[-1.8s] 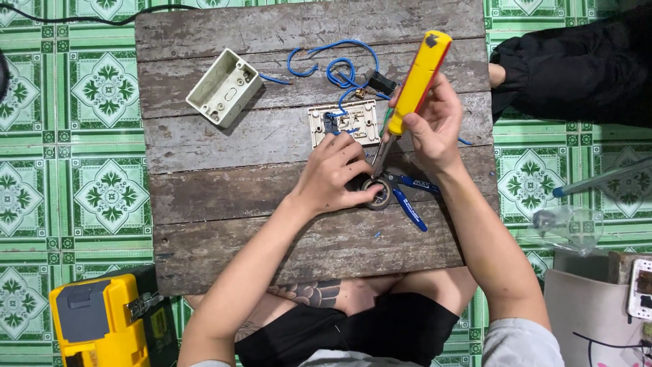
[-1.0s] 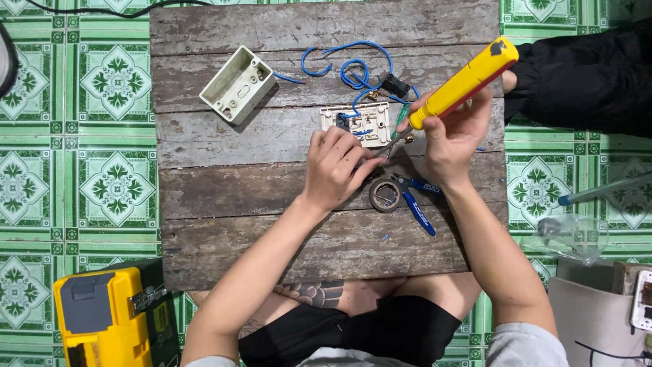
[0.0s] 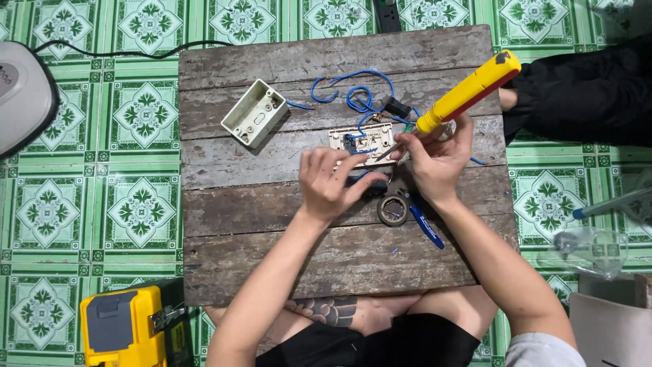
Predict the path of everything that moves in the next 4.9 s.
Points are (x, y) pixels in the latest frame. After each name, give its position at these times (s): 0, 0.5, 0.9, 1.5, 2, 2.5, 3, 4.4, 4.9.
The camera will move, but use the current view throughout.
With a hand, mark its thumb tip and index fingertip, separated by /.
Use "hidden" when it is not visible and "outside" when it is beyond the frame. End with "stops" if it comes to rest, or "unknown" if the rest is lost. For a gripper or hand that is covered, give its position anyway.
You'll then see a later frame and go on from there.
yellow and red screwdriver: (455, 103) (449, 92) (456, 76) (424, 94) (442, 86) (435, 80) stops
black switch module: (397, 108) (397, 108) (397, 108) (397, 108) (397, 108) (400, 106) (403, 111) (388, 123) (378, 138)
small brass terminal: (377, 116) (377, 116) (377, 116) (377, 116) (377, 116) (377, 116) (377, 116) (348, 128) (354, 145)
left hand: (382, 171)/(364, 157) (357, 158)/(361, 144) (342, 157)/(351, 134) (402, 186)/(394, 185) (393, 214)/(395, 205) (353, 156)/(352, 127) (352, 166)/(350, 118) (347, 132)/(345, 122) (358, 146)/(346, 143)
right hand: (405, 134)/(449, 102) (402, 124)/(445, 93) (428, 107)/(451, 78) (405, 135)/(417, 100) (445, 114)/(450, 85) (404, 113)/(407, 101) (406, 116)/(406, 95) (388, 138)/(388, 121) (375, 151)/(380, 130)

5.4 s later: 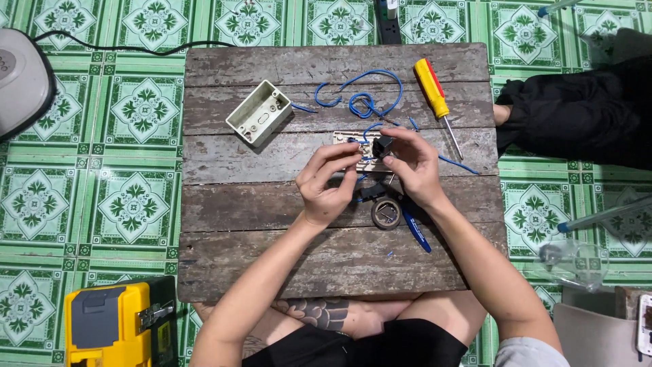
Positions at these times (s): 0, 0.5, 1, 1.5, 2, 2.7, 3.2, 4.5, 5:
black switch module: (382, 147) (383, 148) (379, 157) (375, 160) (429, 111) (421, 104) (382, 130) (373, 145) (373, 144)
small brass terminal: (415, 161) (415, 161) (415, 161) (415, 161) (415, 161) (380, 145) (355, 133) hidden hidden
left hand: (356, 156)/(362, 157) (362, 157)/(365, 155) (371, 162)/(373, 160) (373, 165)/(375, 163) (385, 179)/(388, 172) (416, 164)/(421, 162) (355, 138)/(349, 128) (368, 143)/(369, 144) (365, 147)/(376, 147)
right hand: (380, 158)/(381, 129) (378, 160)/(386, 132) (377, 164)/(384, 150) (370, 166)/(379, 156) (422, 123)/(452, 95) (410, 114)/(436, 104) (378, 137)/(393, 121) (370, 149)/(379, 136) (376, 152)/(384, 136)

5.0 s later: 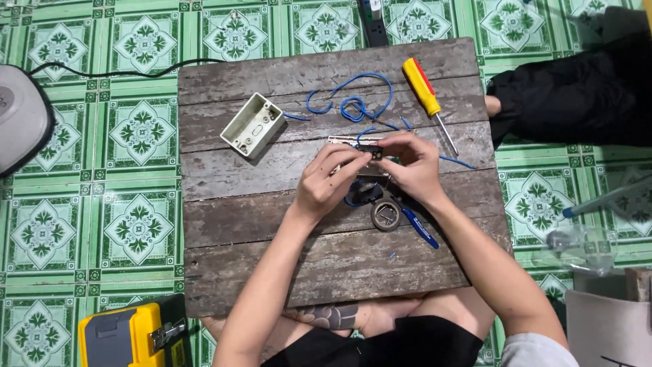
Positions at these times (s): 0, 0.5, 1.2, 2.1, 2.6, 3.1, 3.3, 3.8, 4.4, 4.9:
black switch module: (370, 152) (372, 157) (372, 157) (379, 155) (379, 150) (369, 150) (370, 152) (351, 148) (366, 152) (372, 157)
left hand: (362, 156)/(372, 155) (358, 159)/(375, 151) (363, 159)/(359, 145) (371, 158)/(371, 148) (374, 154)/(373, 140) (359, 150)/(361, 133) (359, 153)/(356, 145) (340, 143)/(347, 130) (363, 154)/(362, 137) (370, 159)/(372, 147)
right hand: (374, 159)/(381, 142) (368, 161)/(373, 148) (372, 162)/(380, 149) (367, 163)/(373, 148) (373, 157)/(377, 141) (370, 165)/(377, 149) (367, 167)/(380, 158) (426, 115)/(429, 100) (367, 160)/(364, 138) (372, 159)/(373, 143)

